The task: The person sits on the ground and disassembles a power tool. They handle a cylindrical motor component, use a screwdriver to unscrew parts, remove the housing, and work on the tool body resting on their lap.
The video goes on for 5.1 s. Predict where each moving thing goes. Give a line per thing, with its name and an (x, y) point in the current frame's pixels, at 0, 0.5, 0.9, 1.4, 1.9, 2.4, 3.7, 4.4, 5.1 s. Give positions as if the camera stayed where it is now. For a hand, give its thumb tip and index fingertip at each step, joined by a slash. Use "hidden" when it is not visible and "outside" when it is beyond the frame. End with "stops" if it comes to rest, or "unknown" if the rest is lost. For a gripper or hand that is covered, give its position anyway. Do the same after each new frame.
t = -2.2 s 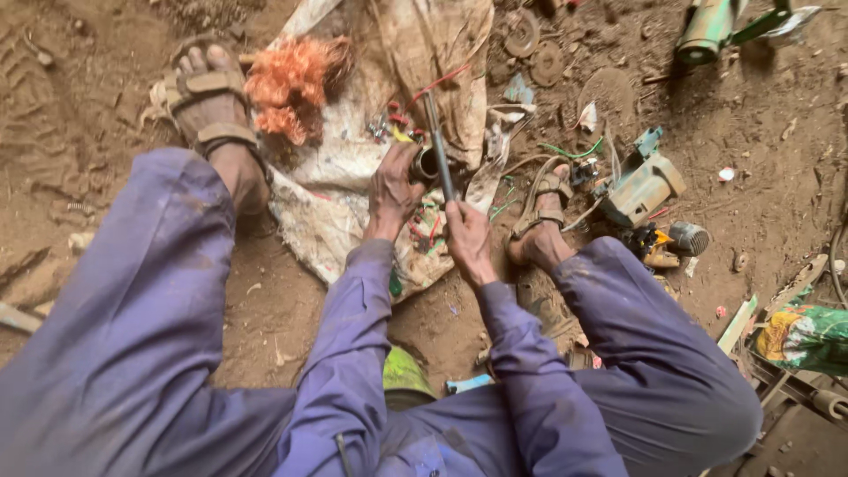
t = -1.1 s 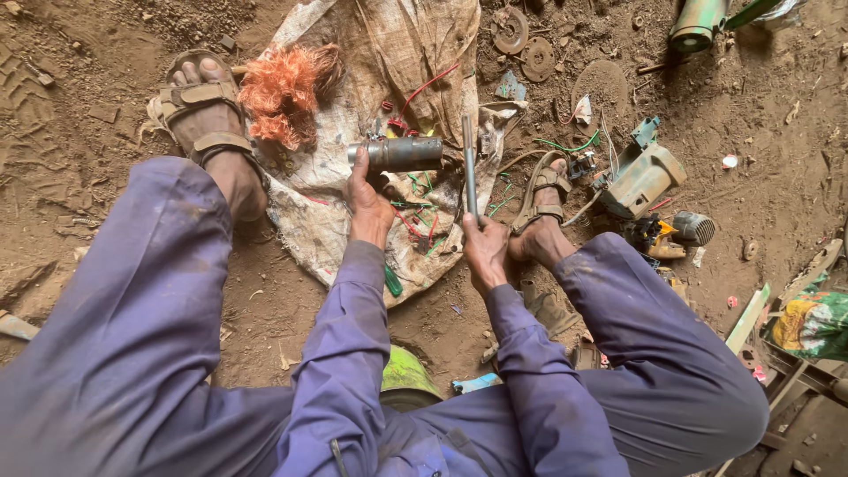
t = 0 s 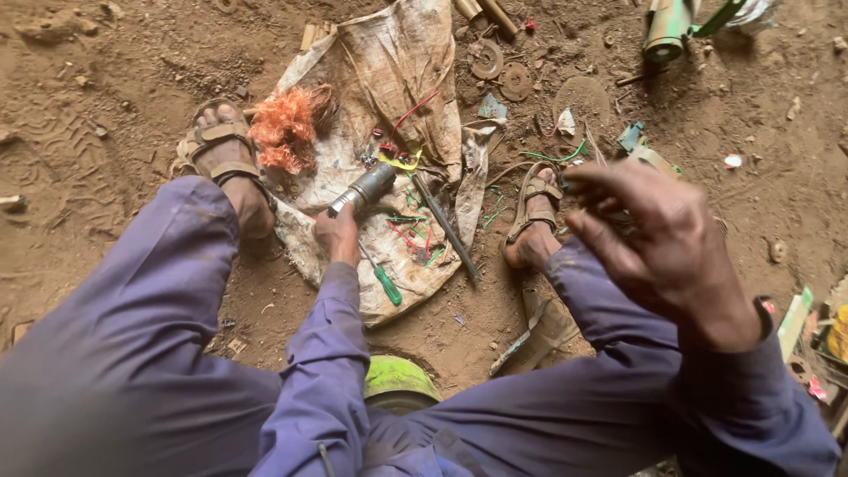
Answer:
left hand: (353, 204)/(341, 207) (358, 262)/(318, 253) (346, 259)/(352, 267) (342, 254)/(344, 260) (351, 274)/(335, 239) (369, 272)/(369, 265) (382, 260)/(376, 253) (359, 184)/(342, 184) (375, 237)/(375, 212)
right hand: (566, 208)/(565, 176) (520, 323)/(489, 269) (514, 364)/(472, 318) (503, 385)/(466, 345) (505, 389)/(466, 341) (504, 384)/(469, 340) (479, 351)/(458, 325) (385, 298)/(394, 301) (444, 296)/(432, 295)

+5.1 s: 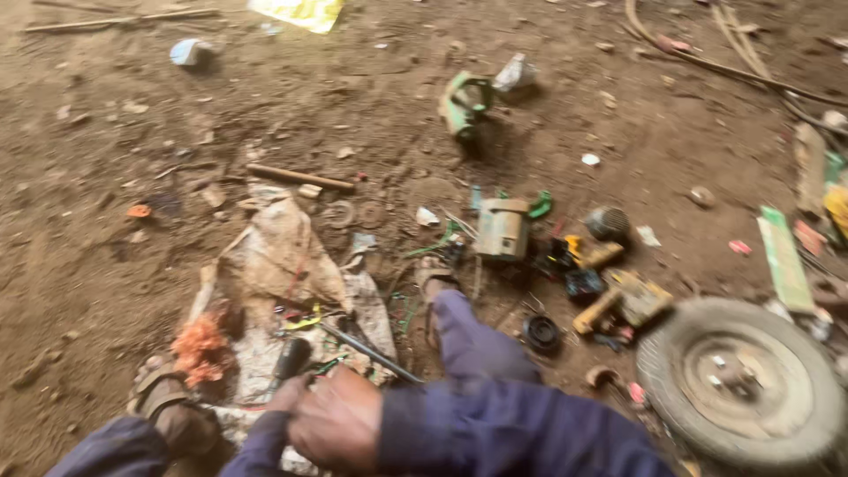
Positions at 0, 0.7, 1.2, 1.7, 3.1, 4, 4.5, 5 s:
teal power tool housing with cord: (502, 228) (502, 228) (502, 228) (515, 240) (363, 317) (306, 301) (268, 369) (265, 379)
left hand: (319, 397)/(315, 375) (256, 425)/(257, 401) (282, 440)/(298, 408) outside/(333, 451) (329, 383)/(305, 314) (195, 333)/(127, 271) (255, 418)/(237, 302) (242, 369)/(228, 324)
right hand: (304, 430)/(303, 433) (213, 370)/(221, 368) (323, 360)/(299, 332) (478, 286)/(499, 278) (454, 201)/(415, 220) (288, 346)/(283, 265) (259, 392)/(238, 331) (364, 379)/(378, 370)

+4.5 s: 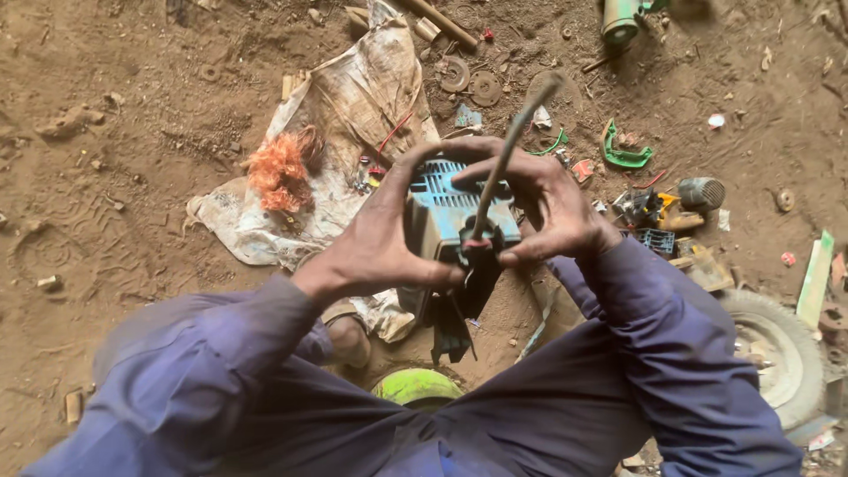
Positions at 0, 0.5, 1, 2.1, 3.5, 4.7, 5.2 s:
green-handled screwdriver: hidden hidden hidden (460, 277) (458, 316) (454, 320) (451, 320)
teal power tool housing with cord: (457, 232) (410, 235) (391, 222) (398, 261) (399, 264) (402, 267) (404, 269)
left hand: (459, 282)/(442, 144) (408, 219)/(379, 160) (381, 220)/(353, 182) (398, 250)/(377, 217) (398, 272)/(396, 217) (397, 272)/(406, 216) (402, 276)/(407, 219)
right hand: (504, 263)/(455, 181) (436, 257)/(442, 252) (403, 296)/(405, 285) (470, 294)/(466, 278) (460, 321)/(457, 308) (452, 313)/(451, 328) (446, 325)/(445, 336)

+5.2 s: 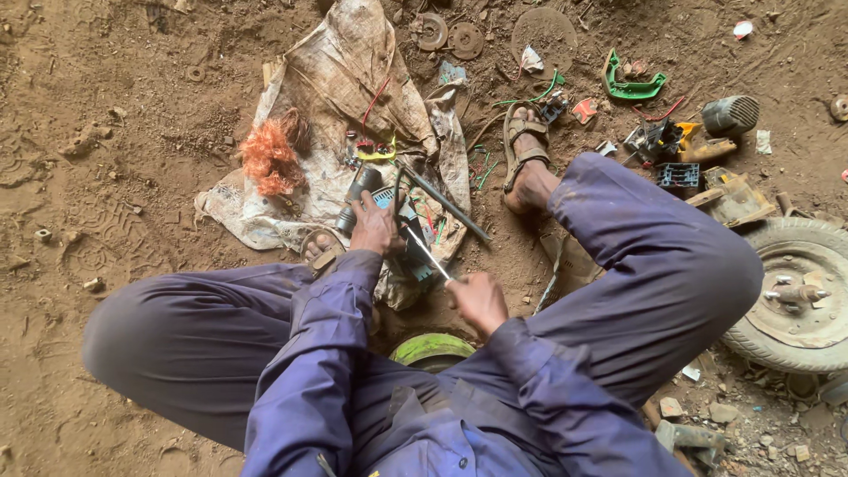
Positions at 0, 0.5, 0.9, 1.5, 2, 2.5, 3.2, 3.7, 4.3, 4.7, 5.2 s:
left hand: (402, 243)/(400, 186) (401, 241)/(408, 183) (400, 245)/(407, 187) (404, 247)/(411, 191) (404, 249)/(411, 192) (402, 249)/(411, 190) (408, 219)/(418, 181) (411, 234)/(415, 181) stops
right hand: (448, 285)/(449, 296) (458, 274)/(448, 291) (454, 280)/(465, 282) (457, 284)/(451, 298) (460, 285)/(469, 286) (457, 283)/(455, 292) (458, 276)/(453, 292) (458, 273)/(466, 276) (461, 267)/(465, 283) (461, 266)/(463, 283) (462, 267)/(470, 271)

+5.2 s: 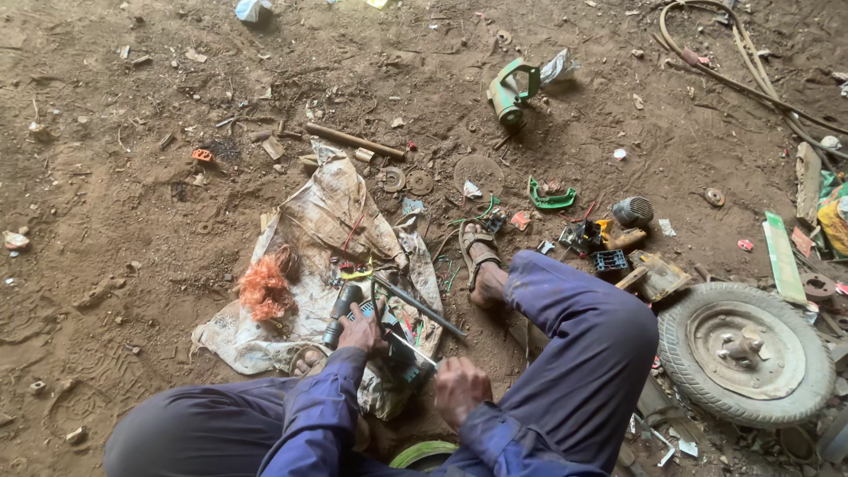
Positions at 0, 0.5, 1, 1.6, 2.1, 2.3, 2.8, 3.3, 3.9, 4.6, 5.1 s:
green-handled screwdriver: (433, 364) (434, 363) (433, 370) (436, 365) (435, 370) (437, 365) (435, 365) (436, 367) (441, 361) (428, 341) (419, 327)
left hand: (388, 346)/(386, 293) (385, 348)/(384, 295) (386, 344)/(385, 295) (386, 345)/(385, 294) (387, 348)/(385, 292) (386, 348)/(385, 294) (385, 348)/(385, 294) (386, 347)/(385, 294) (386, 343)/(384, 296) (387, 315)/(375, 300) (393, 320)/(376, 306)

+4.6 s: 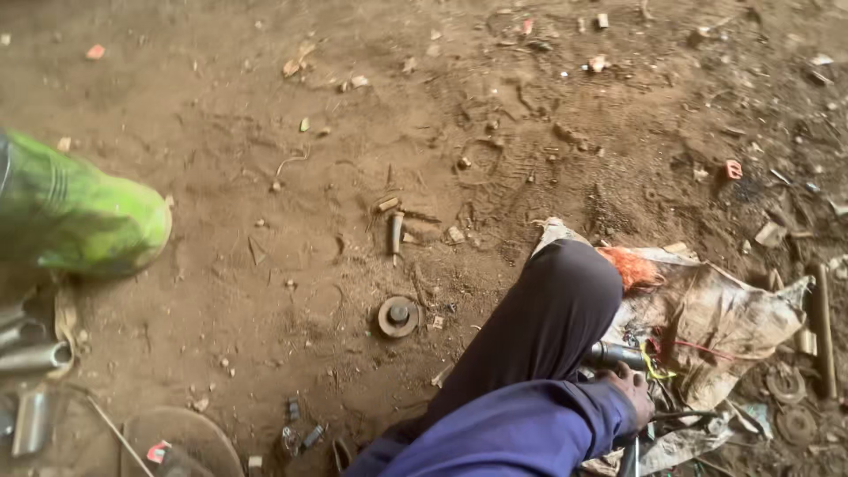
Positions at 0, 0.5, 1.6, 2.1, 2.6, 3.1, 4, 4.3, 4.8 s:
green-handled screwdriver: outside (639, 470) outside (659, 456) outside outside outside stops
teal power tool housing with cord: hidden hidden (604, 412) (624, 410) (601, 414) stops
left hand: (635, 421)/(642, 399) (632, 430)/(636, 401) (608, 416)/(634, 401) (629, 406)/(643, 398) (601, 408)/(636, 384) (589, 408)/(633, 379) (583, 416)/(632, 384) stops

